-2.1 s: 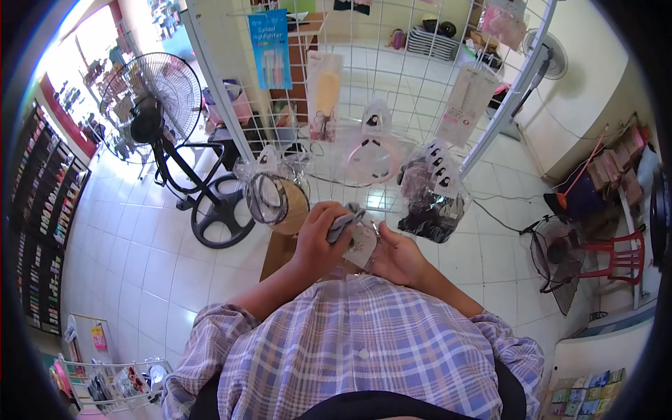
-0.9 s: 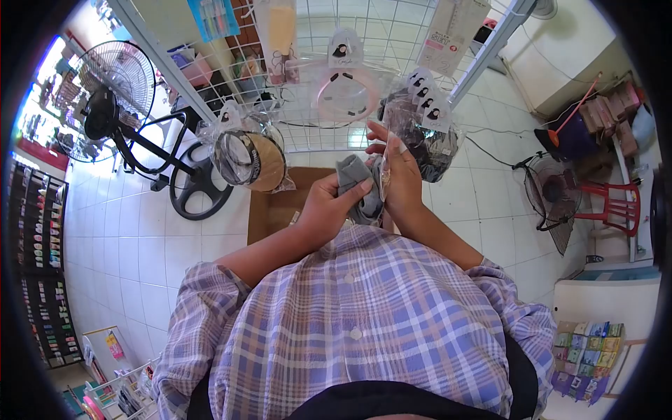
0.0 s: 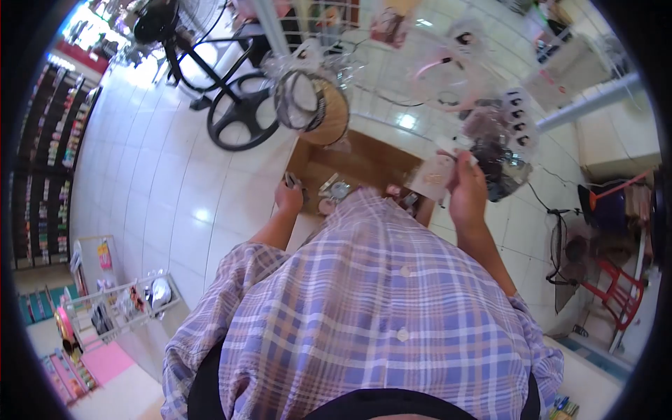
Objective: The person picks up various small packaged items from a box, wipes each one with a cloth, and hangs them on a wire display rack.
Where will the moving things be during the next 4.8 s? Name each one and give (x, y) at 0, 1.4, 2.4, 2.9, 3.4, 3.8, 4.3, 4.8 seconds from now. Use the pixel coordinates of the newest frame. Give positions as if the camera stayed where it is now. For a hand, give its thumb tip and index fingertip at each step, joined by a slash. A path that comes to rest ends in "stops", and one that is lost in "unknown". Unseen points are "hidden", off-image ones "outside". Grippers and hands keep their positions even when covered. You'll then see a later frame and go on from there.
gray cloth: (295, 185) (282, 178) (283, 185) stops
clear jewelry packet with pale card: (434, 175) (410, 170) (339, 85) hidden hidden hidden hidden hidden
left hand: (301, 188)/(293, 187) (286, 202)/(284, 188) (312, 80)/(293, 42) unknown
right hand: (466, 154)/(445, 151) (440, 145)/(413, 147) (368, 67)/(345, 72) unknown

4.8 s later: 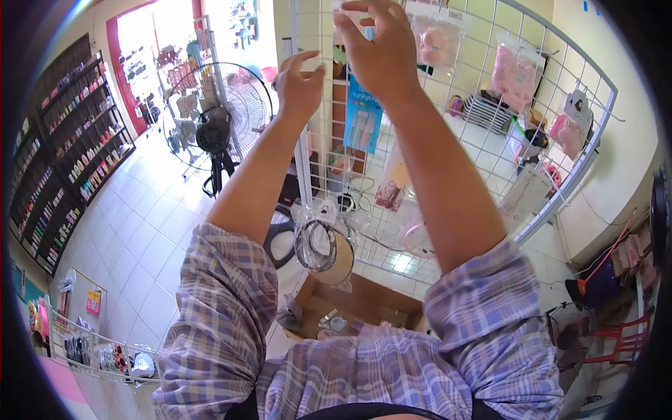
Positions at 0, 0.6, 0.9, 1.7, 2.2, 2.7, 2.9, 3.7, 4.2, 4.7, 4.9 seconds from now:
clear jewelry packet with pale card: (346, 23) hidden hidden hidden hidden hidden hidden hidden hidden (360, 6) (360, 6)
clear jewelry packet with pale card: hidden hidden hidden hidden hidden (378, 354) (392, 339) (397, 298) (376, 257) (344, 71) (316, 22)
clear jewelry packet with pale card: hidden hidden hidden hidden hidden (386, 358) (403, 346) (420, 318) (421, 276) (373, 132) (345, 65)
left hand: (324, 71)/(318, 54) (313, 350)/(310, 341) (328, 350)/(329, 343) (342, 362)/(335, 359) (343, 361)/(337, 359) (380, 348)/(384, 334) (396, 337)/(398, 326) (392, 290)/(397, 287) (377, 269)/(377, 248) (333, 84)/(318, 41) (307, 23)/outside
right hand: (343, 18)/(353, 6) (428, 333)/(418, 339) (403, 340)/(403, 345) (372, 371)/(381, 355) (383, 361)/(385, 356) (385, 352)/(391, 349) (402, 336)/(407, 332) (428, 299)/(431, 289) (435, 269)/(425, 260) (365, 98)/(374, 86) (328, 51)/(349, 18)

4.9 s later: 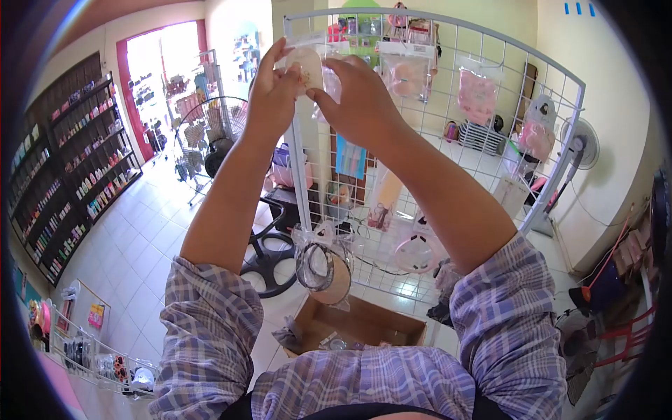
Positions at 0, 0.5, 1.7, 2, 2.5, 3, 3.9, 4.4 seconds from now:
clear jewelry packet with pale card: (303, 67) (296, 62) (331, 68) hidden hidden hidden hidden hidden
clear jewelry packet with pale card: (328, 101) (321, 93) (363, 85) (313, 68) (303, 66) (308, 65) (327, 71) hidden
left hand: (297, 68)/(286, 44) (290, 60)/(281, 37) (301, 46)/(297, 54) (304, 56)/(294, 45) (291, 57)/(290, 38) (297, 57)/(293, 44) (306, 70)/(303, 53) (295, 256)/(282, 254)
right hand: (314, 90)/(329, 62) (309, 86)/(324, 64) (365, 77)/(366, 57) (315, 58)/(324, 38) (312, 61)/(310, 37) (316, 55)/(312, 36) (336, 93)/(329, 65) (452, 326)/(441, 319)

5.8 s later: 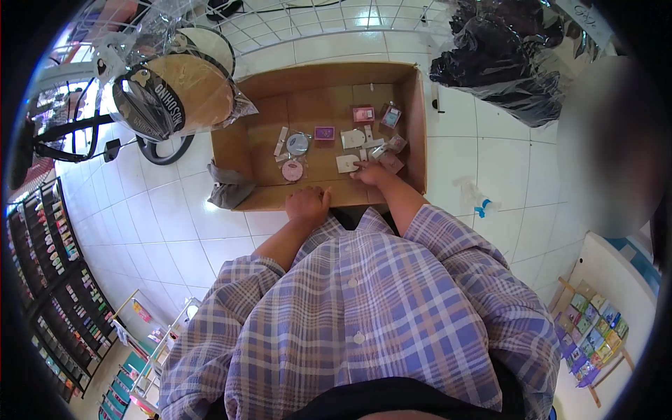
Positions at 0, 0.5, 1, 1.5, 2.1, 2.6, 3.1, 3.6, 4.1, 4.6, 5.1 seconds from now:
gray cloth: (228, 187) (228, 187) (228, 187) (228, 187) (228, 187) (228, 187) (228, 187) (228, 187) (228, 187) (226, 186) (225, 219)
clear jewelry packet with red and gold charm: (349, 164) (334, 163) (331, 163) (336, 172) (371, 176) (371, 193) (281, 224) (230, 418) (386, 391) (405, 313) (388, 348)
left hand: (329, 192)/(320, 195) (329, 192)/(320, 197) (336, 194)/(324, 200) (332, 196)/(321, 198) (363, 175)/(362, 171) (342, 185)/(353, 179) (228, 207)/(262, 199) (162, 415)/(196, 402) (350, 410)/(368, 382) (241, 197)/(232, 189) (210, 221)/(206, 226)
right hand: (348, 176)/(354, 163) (333, 167)/(339, 158) (341, 173)/(334, 156) (346, 175)/(339, 164) (381, 176)/(377, 171) (383, 190)/(379, 191) (298, 227)/(296, 216) outside (419, 407)/(408, 387) (426, 312)/(412, 311) (413, 347)/(399, 346)

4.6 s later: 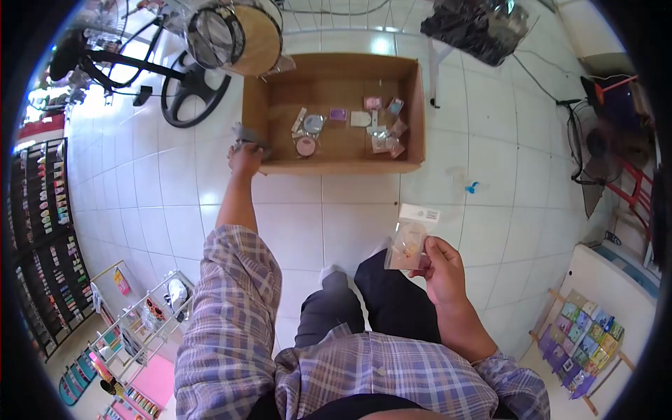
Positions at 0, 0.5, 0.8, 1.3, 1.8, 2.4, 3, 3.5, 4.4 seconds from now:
gray cloth: (250, 140) (252, 143) (194, 205) hidden hidden hidden hidden hidden hidden
clear jewelry packet with red and gold charm: (410, 240) (394, 261) (442, 370) hidden hidden hidden hidden hidden hidden
left hand: (261, 152)/(253, 146) (237, 144)/(232, 149) (109, 241)/(124, 201) unknown
right hand: (430, 239)/(416, 242) (419, 260)/(405, 263) (509, 357)/(459, 352) unknown

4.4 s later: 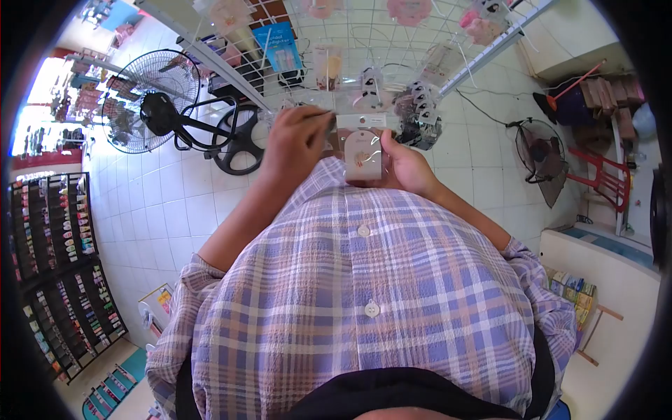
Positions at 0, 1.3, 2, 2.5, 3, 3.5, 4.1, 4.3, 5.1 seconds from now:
gray cloth: (328, 126) (232, 44) (243, 22) (286, 249) (322, 232) (353, 217) (356, 217) (358, 214) (328, 181)
clear jewelry packet with red and gold charm: (363, 151) (271, 33) outside hidden hidden hidden hidden hidden outside
clear jewelry packet with pale card: (384, 171) (384, 171) (384, 171) (384, 171) (384, 171) (384, 171) (376, 183) (376, 176) (425, 147)
left hand: (325, 129)/(329, 118) (246, 15)/(238, 18) outside (289, 230)/(287, 238) (345, 234)/(343, 232) (365, 197)/(358, 196) (369, 197)/(364, 195) (369, 191)/(365, 191) (313, 166)/(319, 144)
right hand: (386, 128)/(352, 132) (281, 16)/(282, 21) outside (419, 216)/(424, 221) (385, 226)/(391, 229) (381, 195)/(383, 187) (380, 187)/(389, 183) (372, 191)/(378, 182) (413, 166)/(396, 137)

